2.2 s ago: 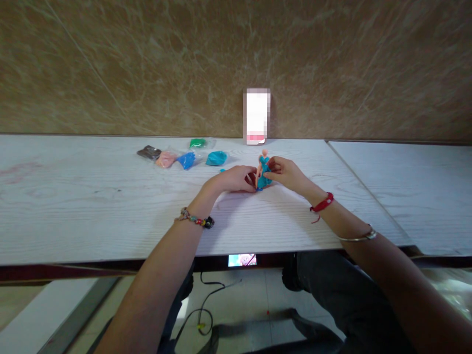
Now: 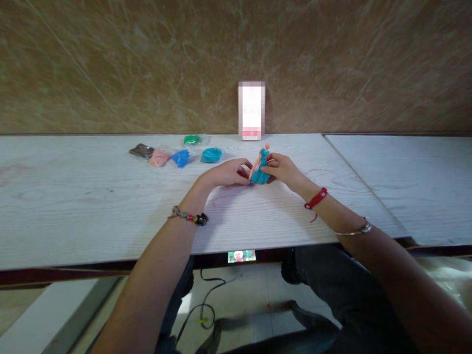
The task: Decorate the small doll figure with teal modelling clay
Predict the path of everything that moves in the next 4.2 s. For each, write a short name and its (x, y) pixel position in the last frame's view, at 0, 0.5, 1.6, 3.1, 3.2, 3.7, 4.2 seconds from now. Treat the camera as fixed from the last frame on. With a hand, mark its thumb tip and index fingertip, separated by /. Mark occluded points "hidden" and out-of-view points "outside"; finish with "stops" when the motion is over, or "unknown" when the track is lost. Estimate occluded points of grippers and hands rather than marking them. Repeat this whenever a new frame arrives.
small doll figure in a teal clay dress: (260, 168) (260, 167) (268, 175) stops
left hand: (251, 184)/(255, 173) (246, 188)/(254, 173) (253, 188)/(254, 183) (253, 182)/(259, 182) (255, 184)/(259, 181) (259, 178)/(261, 178) (264, 177)/(262, 179)
right hand: (257, 169)/(261, 163) (257, 168)/(262, 163) (271, 162)/(272, 162) (265, 179)/(265, 179) stops

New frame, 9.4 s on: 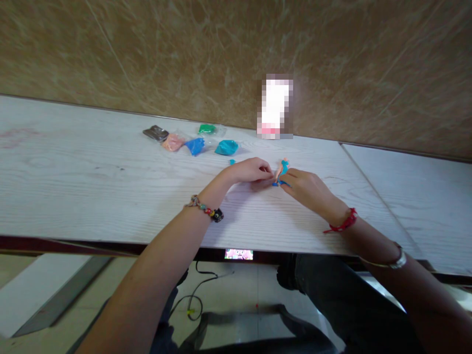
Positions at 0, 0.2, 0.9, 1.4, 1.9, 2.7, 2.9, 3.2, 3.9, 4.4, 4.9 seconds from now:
left hand: (270, 177)/(271, 180) (270, 178)/(271, 181) (269, 177)/(270, 181) (266, 177)/(268, 181) (273, 172)/(273, 179) (277, 169)/(275, 173) (277, 168)/(276, 172) (278, 168)/(277, 172) (272, 162)/(275, 169) (276, 168)/(282, 170) (275, 169)/(283, 169)
right hand: (283, 183)/(279, 183) (283, 183)/(280, 185) (282, 183)/(279, 184) (278, 185)/(272, 184) (279, 174)/(275, 172) (282, 168)/(277, 169) (283, 167)/(279, 168) (284, 166)/(279, 168) stops

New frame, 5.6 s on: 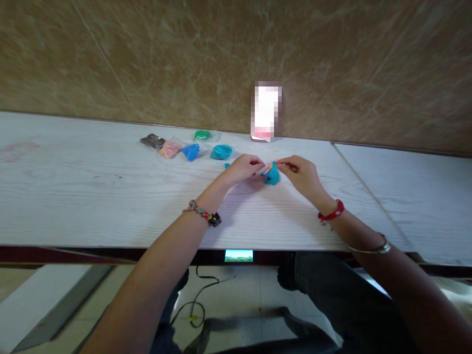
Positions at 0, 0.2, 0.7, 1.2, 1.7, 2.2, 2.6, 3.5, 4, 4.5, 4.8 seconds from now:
small doll figure in a teal clay dress: (272, 174) (273, 173) (274, 174) (273, 173) (272, 173) (271, 174) (273, 175) (273, 159) (269, 163) stops
left hand: (262, 167)/(266, 171) (265, 169)/(265, 174) (266, 174)/(269, 172) (262, 176)/(266, 174) (261, 178)/(265, 173) (260, 180)/(265, 174) (266, 172)/(264, 172) (264, 169)/(266, 166) (259, 172)/(264, 171) (257, 176)/(264, 174) (259, 178)/(264, 174)
right hand: (277, 166)/(274, 166) (280, 165)/(277, 166) (268, 180)/(264, 177) (270, 184)/(265, 184) (271, 185)/(266, 184) (269, 184)/(267, 186) (279, 167)/(277, 170) (271, 152)/(274, 142) (267, 160)/(269, 147) (265, 162)/(267, 150) (265, 159)/(265, 147)

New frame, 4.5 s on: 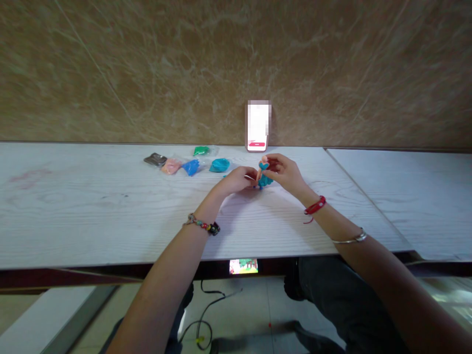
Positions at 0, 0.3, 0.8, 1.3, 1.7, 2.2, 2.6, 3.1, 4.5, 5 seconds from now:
small doll figure in a teal clay dress: (264, 174) (264, 173) (265, 171) (265, 172) (265, 172) (264, 176) (266, 176) (265, 176) (271, 184) (268, 186)
left hand: (255, 185)/(261, 183) (257, 188)/(262, 183) (256, 185)/(260, 183) (258, 187)/(261, 185) (255, 186)/(261, 184) (259, 190)/(262, 187) (261, 196)/(264, 188) (263, 195)/(264, 188) (252, 193)/(260, 181) (254, 189)/(258, 188)
right hand: (261, 172)/(262, 161) (261, 170)/(260, 158) (261, 168)/(261, 157) (263, 169)/(261, 157) (263, 170)/(262, 157) (262, 175)/(258, 161) (263, 174)/(259, 160) (264, 174)/(259, 161) (274, 174)/(278, 161) (261, 190)/(261, 190)

